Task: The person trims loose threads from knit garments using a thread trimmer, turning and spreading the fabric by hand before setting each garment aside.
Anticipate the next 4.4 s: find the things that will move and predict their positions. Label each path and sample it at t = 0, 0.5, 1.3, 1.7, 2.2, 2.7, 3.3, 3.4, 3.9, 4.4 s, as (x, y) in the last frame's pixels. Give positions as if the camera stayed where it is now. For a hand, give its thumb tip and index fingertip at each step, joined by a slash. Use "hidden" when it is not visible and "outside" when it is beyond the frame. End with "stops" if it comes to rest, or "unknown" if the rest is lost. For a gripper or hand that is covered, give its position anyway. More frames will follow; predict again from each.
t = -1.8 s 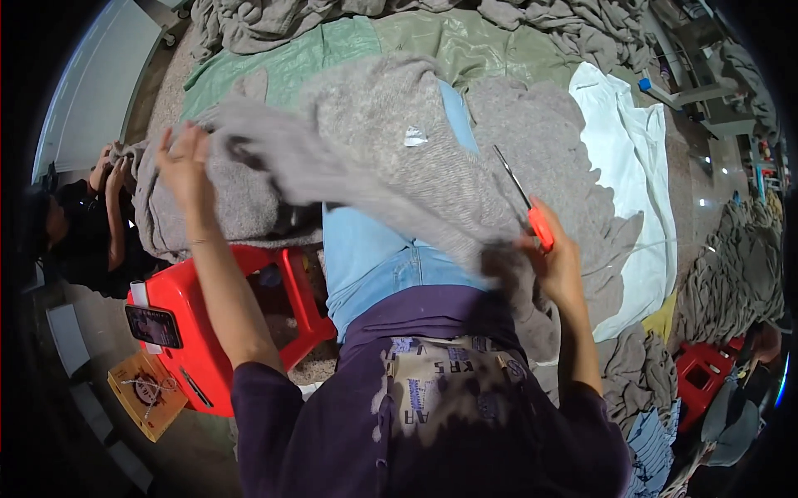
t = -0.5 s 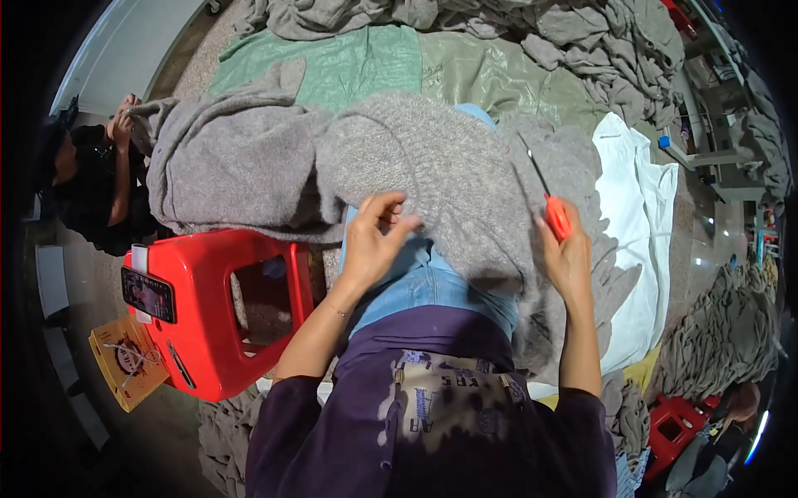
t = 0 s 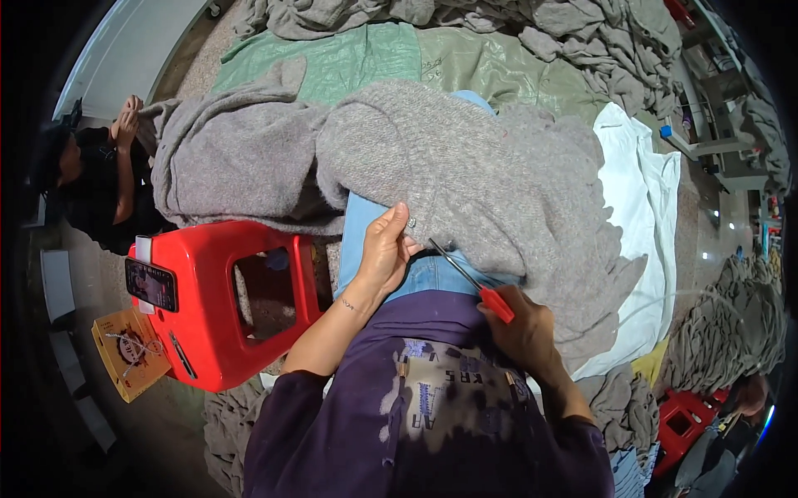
red-handled trimmer tool with metal nozzle: (491, 300) (505, 297) (525, 312) (523, 329) (529, 323) (535, 268) (518, 225) (519, 226) (530, 133) (469, 252)
gray knit cardigan: (430, 172) (439, 167) (444, 171) (449, 173) (445, 169) (440, 163) (413, 144) (415, 147) (414, 150) (428, 153)
left hand: (402, 201)/(415, 211) (426, 212)/(434, 218) (471, 233)/(465, 240) (460, 210)/(463, 228) (434, 203)/(444, 218) (357, 154)/(378, 156) (468, 188)/(457, 163) (481, 207)/(477, 190) (351, 120)/(363, 124) (349, 153)/(361, 148)
right hand: (487, 306)/(497, 296) (491, 303)/(504, 300) (514, 314)/(526, 306) (514, 332)/(525, 327) (521, 327)/(533, 322) (517, 266)/(532, 240) (495, 232)/(520, 197) (503, 234)/(522, 201) (512, 147)/(518, 119) (464, 261)/(475, 247)

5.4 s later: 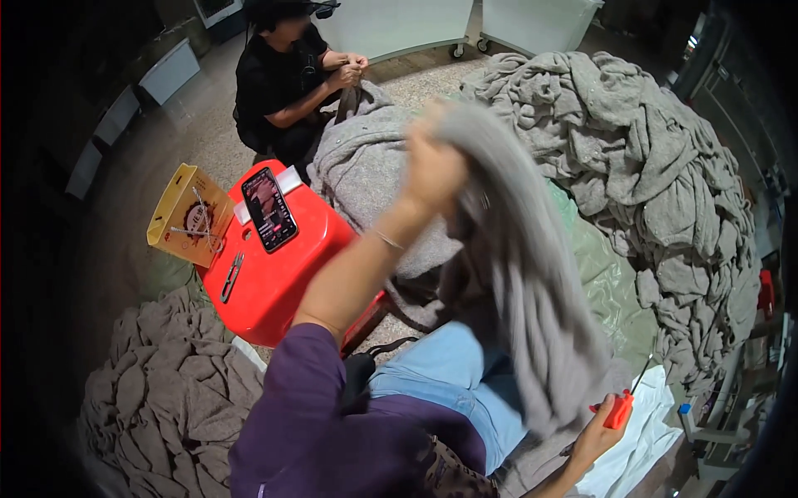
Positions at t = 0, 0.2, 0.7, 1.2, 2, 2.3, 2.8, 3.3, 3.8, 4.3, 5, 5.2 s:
red-handled trimmer tool with metal nozzle: (621, 408) (621, 411) (580, 437) (519, 382) outside outside (598, 445) (529, 396) (474, 433) (501, 416) (461, 383) (458, 383)
gray knit cardigan: (530, 249) (433, 139) (404, 183) stops
gray knit cardigan: hidden hidden (570, 416) (570, 416) (555, 471) (611, 406) (548, 360) (545, 332) (521, 338) (513, 332) stops
left hand: (457, 135)/(469, 116) (281, 12)/(276, 4) (359, 145)/(351, 128) (479, 206)/(489, 192) (551, 420)/(569, 413) (611, 215)/(626, 209) (510, 243)/(503, 213) (516, 260)/(515, 255) (512, 244)/(516, 248) (454, 311)/(462, 291) (426, 320)/(441, 294) (424, 317)/(437, 291)
right hand: (613, 396)/(621, 390) (616, 400)/(626, 394) (572, 434)/(578, 438) (512, 393)/(526, 390) outside outside (580, 442)/(591, 434) (524, 388)/(555, 378) (464, 442)/(477, 417) (490, 414)/(509, 395) (452, 384)/(471, 391) (449, 384)/(468, 392)

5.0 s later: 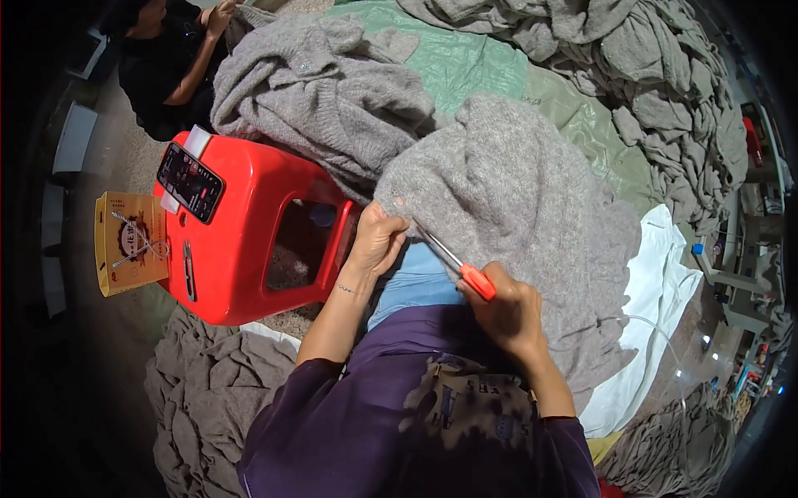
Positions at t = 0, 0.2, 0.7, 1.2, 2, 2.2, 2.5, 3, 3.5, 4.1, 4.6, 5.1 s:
red-handled trimmer tool with metal nozzle: (473, 278) (470, 279) (483, 267) (470, 282) (508, 304) (520, 313) (514, 318) (577, 314) (570, 349) (647, 350) (588, 321) (547, 304)
gray knit cardigan: (505, 199) (505, 200) (506, 198) (503, 199) (511, 198) (509, 198) (509, 197) (517, 207) (541, 229) (486, 206) (522, 207) (540, 200)
left hand: (408, 222)/(412, 187) (404, 219)/(407, 185) (406, 221)/(407, 177) (410, 222)/(409, 189) (416, 232)/(416, 230) (450, 260)/(442, 259) (445, 256)/(435, 256) (431, 232)/(437, 201) (484, 178)/(492, 165) (200, 6)/outside (427, 159)/(426, 169) (439, 196)/(433, 187)
right hand: (464, 283)/(487, 283) (461, 284)/(485, 285) (466, 274)/(487, 268) (461, 288)/(486, 287) (499, 311)/(512, 304) (515, 320)/(531, 317) (510, 323)/(529, 321) (564, 312)/(582, 291) (542, 352)/(582, 333) (618, 345)/(628, 324) (559, 313)/(587, 304) (537, 314)/(550, 298)

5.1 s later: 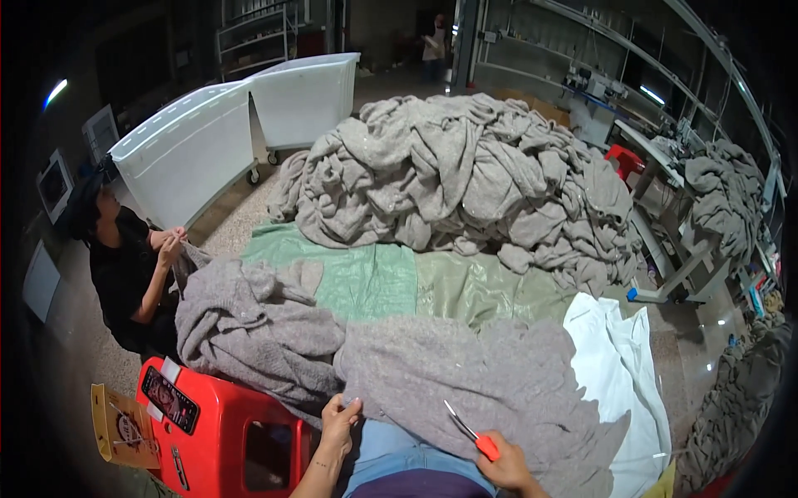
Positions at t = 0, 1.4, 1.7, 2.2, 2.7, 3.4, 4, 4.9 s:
red-handled trimmer tool with metal nozzle: (484, 444) (449, 410) (447, 410) (436, 416) (447, 413) (487, 427) (486, 416) (526, 391)
gray knit cardigan: (443, 373) (429, 373) (439, 372) (422, 373) (423, 375) (428, 387) (421, 366) (411, 335)
left hand: (359, 402)/(354, 396) (357, 352)/(359, 362) (356, 352)/(351, 354) (363, 348)/(365, 356) (386, 356)/(382, 359) (437, 364)/(431, 364) (451, 382)/(442, 389) (340, 279)/(346, 271)
right hand: (480, 455)/(484, 439) (443, 416)/(435, 404) (441, 419)/(438, 411) (430, 423)/(436, 413) (441, 420)/(448, 413) (479, 432)/(485, 425) (480, 421)/(487, 415) (514, 392)/(521, 390)

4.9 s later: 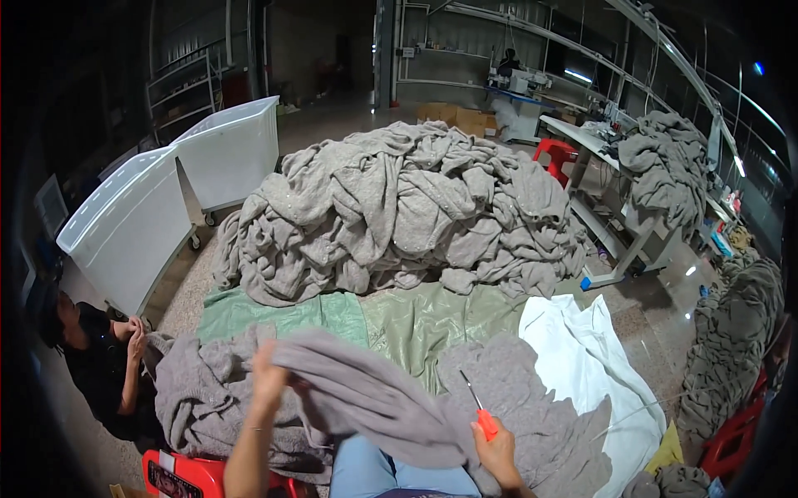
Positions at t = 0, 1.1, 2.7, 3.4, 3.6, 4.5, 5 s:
red-handled trimmer tool with metal nozzle: (485, 422) (536, 431) (607, 292) (646, 319) (706, 352) (391, 477) (426, 447)
gray knit cardigan: (362, 396) (244, 410) (234, 411) stops
gray knit cardigan: (517, 398) (517, 398) (462, 381) (365, 307) (372, 380) (434, 435) (428, 422)
left hand: (283, 360)/(286, 351) (190, 418)/(171, 423) (389, 378)/(394, 366) unknown
right hand: (472, 426)/(480, 421) (521, 437)/(538, 423) (578, 295)/(585, 283) (682, 307)/(666, 276) (717, 354)/(721, 316) (409, 475)/(400, 459) (424, 449)/(426, 431)

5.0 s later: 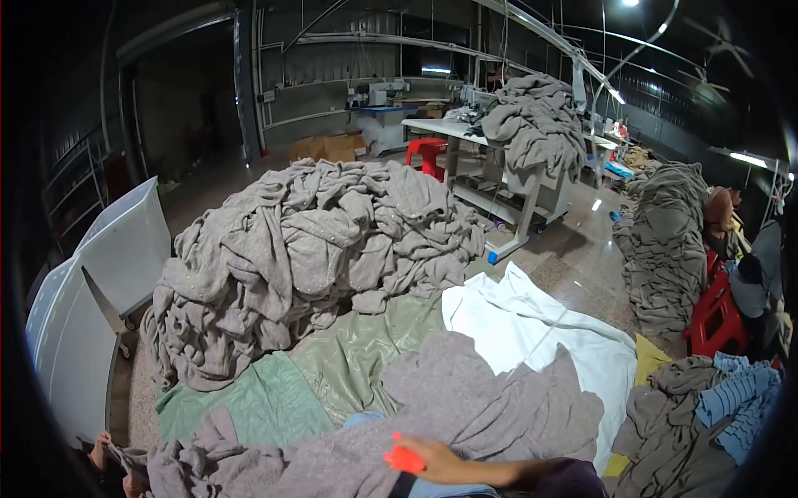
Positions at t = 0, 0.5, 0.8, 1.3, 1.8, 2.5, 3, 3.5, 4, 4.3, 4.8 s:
red-handled trimmer tool with metal nozzle: (404, 458) (491, 380) (442, 456) (511, 369) (508, 298) (412, 469) (407, 473) (415, 471) (422, 466) (439, 478) (445, 477)
gray knit cardigan: (399, 436) (406, 429) (384, 456) (399, 450) (395, 442) (422, 424) (398, 435) (404, 429) (404, 433) (404, 441) (397, 440)
left hand: outside/(269, 497) (380, 481)/(370, 473) (335, 481)/(326, 480) (283, 484)/(270, 483) (276, 486)/(267, 478) (349, 465)/(334, 467) (304, 460)/(307, 459) (334, 457)/(344, 458) (343, 455)/(350, 455) (352, 457)/(363, 467) (368, 458)/(375, 465)
right hand: (404, 461)/(396, 444) (479, 392)/(482, 380) (429, 465)/(433, 447) (490, 393)/(494, 366) (491, 321)/(495, 304) (415, 473)/(408, 461) (405, 479)/(410, 471) (412, 478)/(419, 471) (420, 474)/(424, 467) (437, 482)/(440, 475) (446, 481)/(448, 473)

